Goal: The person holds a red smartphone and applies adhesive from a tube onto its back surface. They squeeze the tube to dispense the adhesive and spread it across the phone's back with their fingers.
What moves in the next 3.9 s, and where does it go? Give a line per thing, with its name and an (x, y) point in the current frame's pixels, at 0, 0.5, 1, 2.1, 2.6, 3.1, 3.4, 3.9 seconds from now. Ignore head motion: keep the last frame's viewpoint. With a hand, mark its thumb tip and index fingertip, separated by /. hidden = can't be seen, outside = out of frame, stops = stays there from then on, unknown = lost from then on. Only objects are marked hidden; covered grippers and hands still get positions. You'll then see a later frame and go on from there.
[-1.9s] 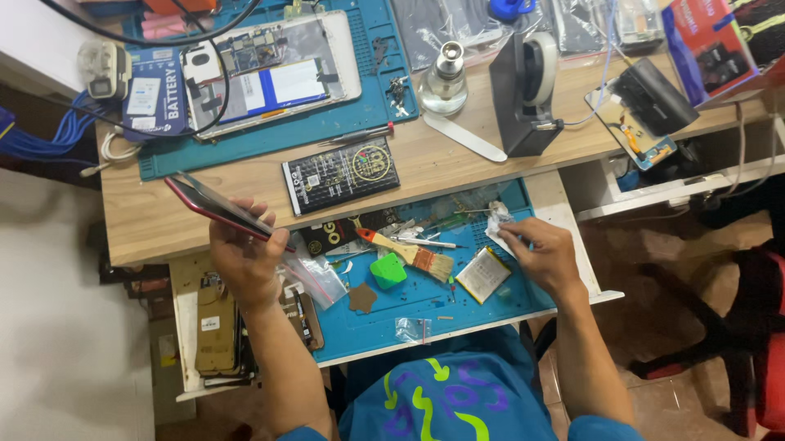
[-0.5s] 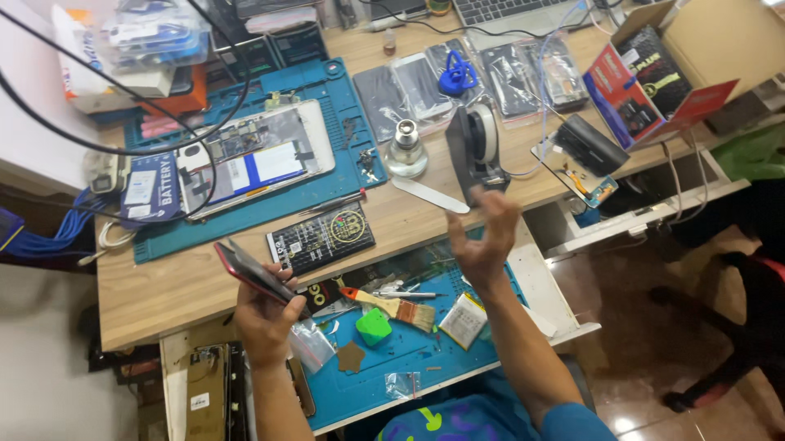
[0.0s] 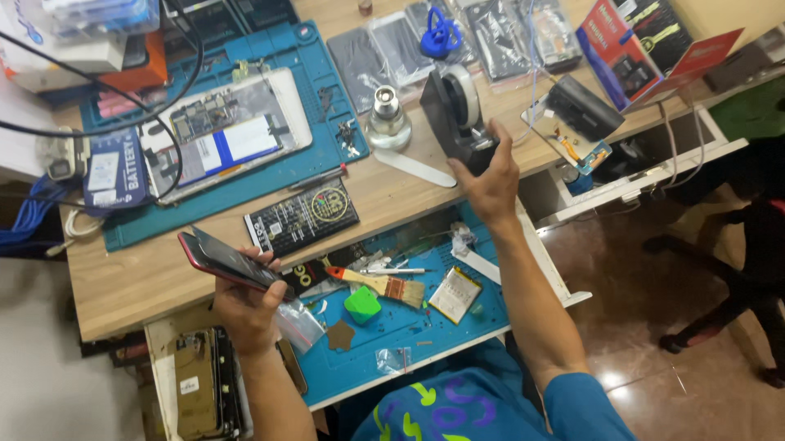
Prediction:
red smartphone: (233, 262) (159, 295) (117, 314) (279, 260) (219, 276) (143, 307) (174, 297) (291, 262)
left hand: (280, 282)/(244, 253) (215, 311)/(176, 278) (188, 325)/(140, 294) (318, 291)/(288, 247) (265, 293)/(232, 256) (187, 313)/(162, 285) (220, 304)/(191, 280) (327, 300)/(299, 256)
right hand: (451, 160)/(494, 121) (421, 371)/(423, 355) (414, 384)/(436, 374) (461, 166)/(500, 126) (458, 171)/(498, 130) (457, 173)/(499, 142) (454, 175)/(490, 142) (456, 173)/(498, 141)

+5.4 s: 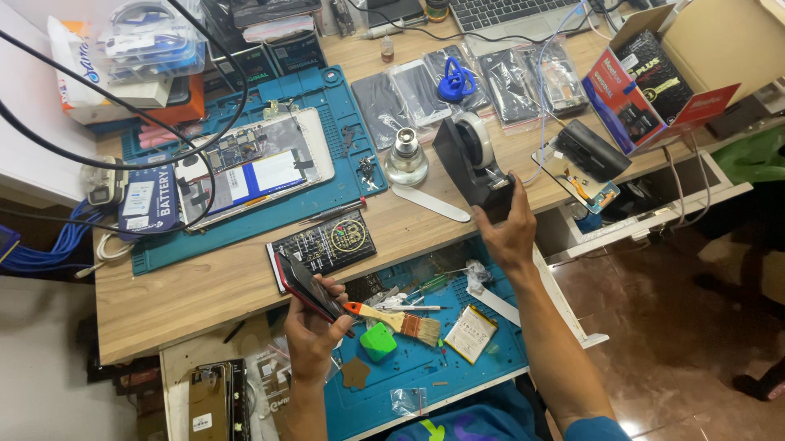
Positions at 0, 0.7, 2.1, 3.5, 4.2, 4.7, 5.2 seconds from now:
red smartphone: (310, 289) (308, 287) (370, 293) (308, 295) (329, 295) (302, 313) (310, 298)
yellow adhesive tube: hidden hidden hidden outside (525, 176) (350, 261) (325, 261)
left hand: (347, 317)/(321, 277) (345, 316)/(322, 278) (400, 342)/(372, 289) (312, 297)/(320, 283) (364, 328)/(337, 282) (347, 364)/(318, 297) (350, 337)/(320, 284)
right hand: (476, 208)/(514, 173) (507, 215)/(507, 208) (380, 332)/(372, 241) outside unknown

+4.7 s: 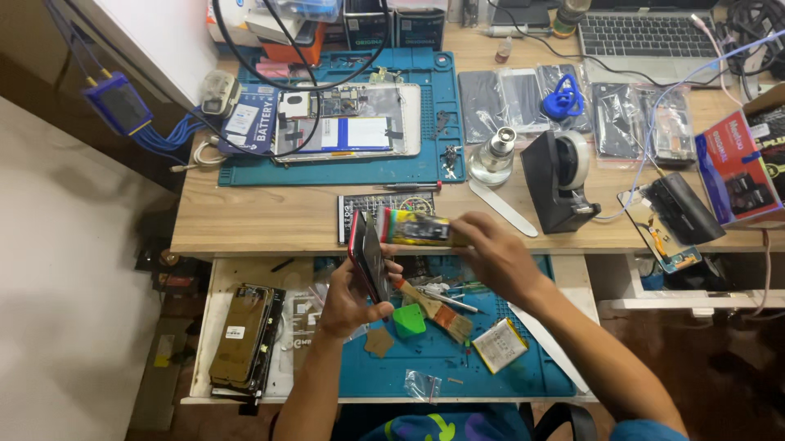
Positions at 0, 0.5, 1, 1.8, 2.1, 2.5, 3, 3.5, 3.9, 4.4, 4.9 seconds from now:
red smartphone: (369, 257) (375, 249) (384, 253) stops
yellow adhesive tube: (420, 229) (392, 223) (400, 227) stops
crumpled white tissue: (523, 292) (523, 292) (523, 292) (523, 292) (523, 292) (523, 292) (521, 296) (537, 284) (470, 227) (441, 229) (444, 227)
left hand: (397, 315)/(385, 250) (401, 295)/(386, 241) (407, 296)/(399, 247) stops
right hand: (458, 250)/(453, 224) (435, 228)/(432, 224) (463, 225)/(462, 222) (500, 262)/(501, 260) (538, 284)/(541, 282) (460, 297)/(457, 290) (514, 284)/(518, 275) (546, 279)/(547, 275) (477, 229)/(473, 221) (447, 229)/(446, 223) (452, 230)/(450, 227)

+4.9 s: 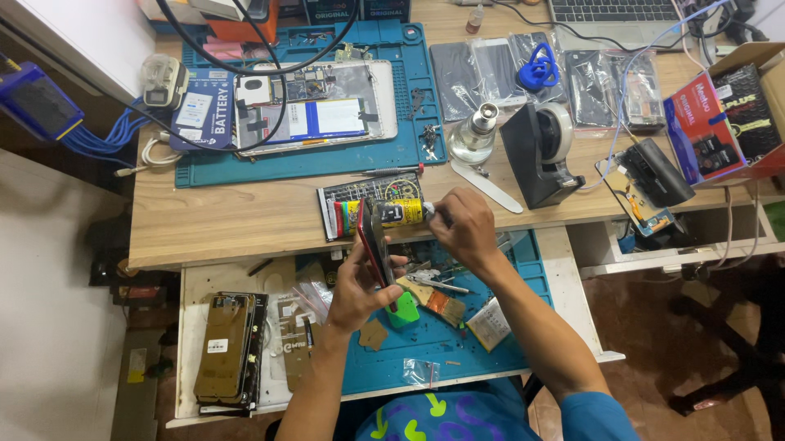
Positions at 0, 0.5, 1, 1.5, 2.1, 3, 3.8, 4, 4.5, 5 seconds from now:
red smartphone: (374, 246) (381, 248) (388, 251) (403, 238) (408, 233) (389, 235) (390, 235) (393, 235) stops
yellow adhesive tube: (385, 213) (390, 212) (390, 219) (382, 233) (384, 230) (399, 226) (400, 228) (404, 227) (408, 227) (411, 228)
crumpled white tissue: (429, 211) (433, 204) (431, 206) (425, 205) (455, 263) (477, 279) stops
left hand: (403, 295)/(389, 241) (408, 298)/(397, 246) (420, 301)/(408, 242) (425, 286)/(416, 232) (425, 284)/(418, 230) (408, 281)/(404, 233) (410, 282)/(404, 231) (414, 280)/(408, 230) stops
right hand: (438, 213)/(437, 210) (442, 210)/(441, 207) (440, 211)/(440, 208) (436, 212)/(437, 210) (465, 260)/(462, 253) (434, 207)/(427, 202) (437, 201)/(439, 208) (444, 197)/(445, 201) (454, 203)/(452, 201) (443, 201)/(442, 210)

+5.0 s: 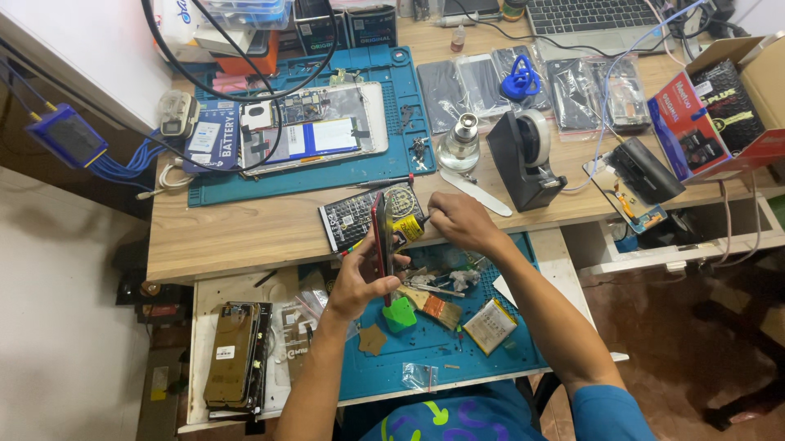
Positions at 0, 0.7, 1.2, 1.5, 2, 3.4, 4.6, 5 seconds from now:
right hand: (431, 207)/(432, 216) (437, 214)/(430, 201) (439, 215)/(433, 208) (435, 216)/(430, 211) (433, 212)/(431, 211) (433, 211)/(432, 210) (427, 234)/(430, 224) (401, 240)/(414, 220)

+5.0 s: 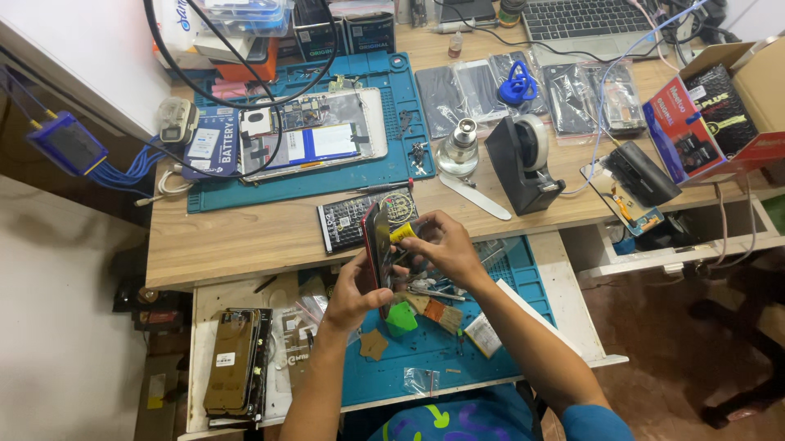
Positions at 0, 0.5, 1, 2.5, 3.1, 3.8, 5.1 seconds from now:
red smartphone: (378, 255) (368, 276) (363, 278) (390, 250) stops
yellow adhesive tube: (395, 238) (426, 260) (422, 253) (384, 241) stops
left hand: (394, 297)/(395, 252) (381, 335)/(395, 270) (380, 335)/(382, 267) (407, 298)/(397, 243) (408, 296)/(398, 246) (408, 294)/(398, 244) (403, 305)/(393, 256)
right hand: (401, 244)/(413, 224) (453, 266)/(454, 233) (454, 256)/(452, 220) (442, 225)/(444, 227) (442, 226)/(443, 225) (464, 214)/(462, 216) (442, 227)/(445, 246)

